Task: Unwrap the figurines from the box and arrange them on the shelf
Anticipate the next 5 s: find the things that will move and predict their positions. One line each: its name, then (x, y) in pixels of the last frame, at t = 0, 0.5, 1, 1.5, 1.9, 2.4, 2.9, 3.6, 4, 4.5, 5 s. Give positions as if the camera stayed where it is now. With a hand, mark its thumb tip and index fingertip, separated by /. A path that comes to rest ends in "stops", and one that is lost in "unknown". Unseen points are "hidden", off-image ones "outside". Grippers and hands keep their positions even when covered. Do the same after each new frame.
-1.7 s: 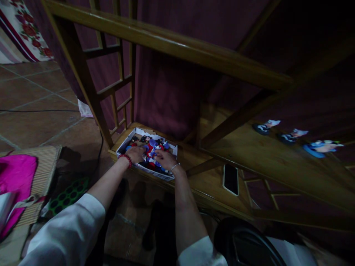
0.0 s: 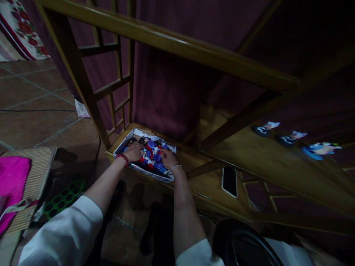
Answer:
left hand: (142, 153)/(145, 149) (142, 153)/(144, 149) (151, 152)/(153, 147) (154, 149)/(154, 145) (146, 146)/(148, 141) (141, 145)/(143, 140) (140, 145)/(143, 141) (142, 147)/(145, 142) (143, 148)/(146, 142) (141, 150)/(144, 145) (143, 151)/(148, 147)

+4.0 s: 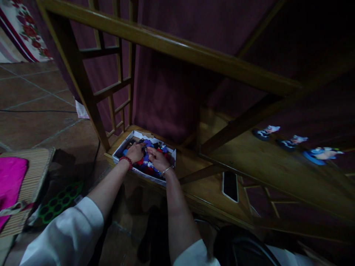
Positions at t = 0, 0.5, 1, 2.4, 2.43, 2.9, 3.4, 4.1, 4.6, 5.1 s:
left hand: (142, 151)/(146, 144) (141, 152)/(143, 147) (143, 154)/(148, 149) (146, 154)/(151, 150) (146, 153)/(151, 150) (147, 152)/(152, 149) (140, 148)/(144, 145) (144, 146)/(146, 141) (142, 144)/(144, 141) unknown
right hand: (149, 156)/(145, 147) (164, 157)/(160, 152) (156, 169)/(153, 160) (155, 163)/(153, 159) (156, 162)/(154, 158) (161, 154)/(157, 148) (166, 151)/(164, 146) (162, 153)/(162, 145) stops

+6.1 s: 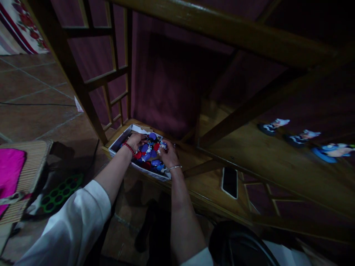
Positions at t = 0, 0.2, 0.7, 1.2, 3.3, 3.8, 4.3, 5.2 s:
left hand: (147, 137)/(146, 136) (147, 137)/(145, 136) (150, 137)/(150, 135) (150, 142)/(151, 143) unknown

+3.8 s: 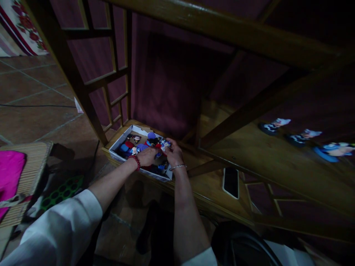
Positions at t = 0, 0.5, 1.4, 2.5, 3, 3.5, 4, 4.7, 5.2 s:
left hand: (155, 157)/(163, 155) (156, 157)/(162, 154) (146, 144)/(150, 141) (142, 142)/(142, 139) (145, 151)/(147, 146) (143, 152)/(146, 145) (152, 146)/(155, 139) (154, 149)/(158, 140) (155, 148)/(157, 139)

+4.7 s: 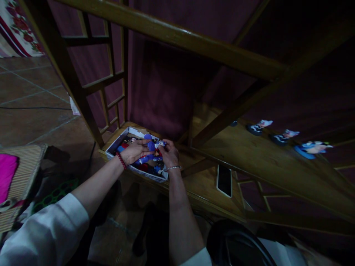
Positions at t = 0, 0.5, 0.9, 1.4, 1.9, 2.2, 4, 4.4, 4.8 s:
white and purple figurine: (161, 143) (159, 144) (159, 144) (159, 144) (158, 145) (158, 145) (154, 145) stops
left hand: (150, 150)/(154, 141) (151, 149)/(154, 140) (151, 149)/(153, 140) (152, 148)/(153, 140) (152, 149)/(154, 140) (151, 149)/(153, 139) (151, 150)/(150, 145) stops
right hand: (159, 145)/(162, 141) (158, 146)/(161, 142) (157, 146)/(159, 140) (157, 146)/(158, 141) (157, 147)/(158, 142) (157, 147)/(159, 142) (154, 148)/(152, 143) stops

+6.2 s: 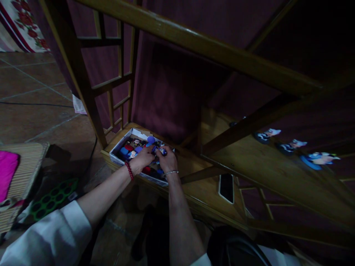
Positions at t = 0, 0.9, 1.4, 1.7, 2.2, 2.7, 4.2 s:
right hand: (158, 150)/(158, 149) (158, 152)/(155, 147) (158, 153)/(156, 147) (158, 153)/(155, 147) (161, 153)/(157, 140) (158, 152)/(156, 142) unknown

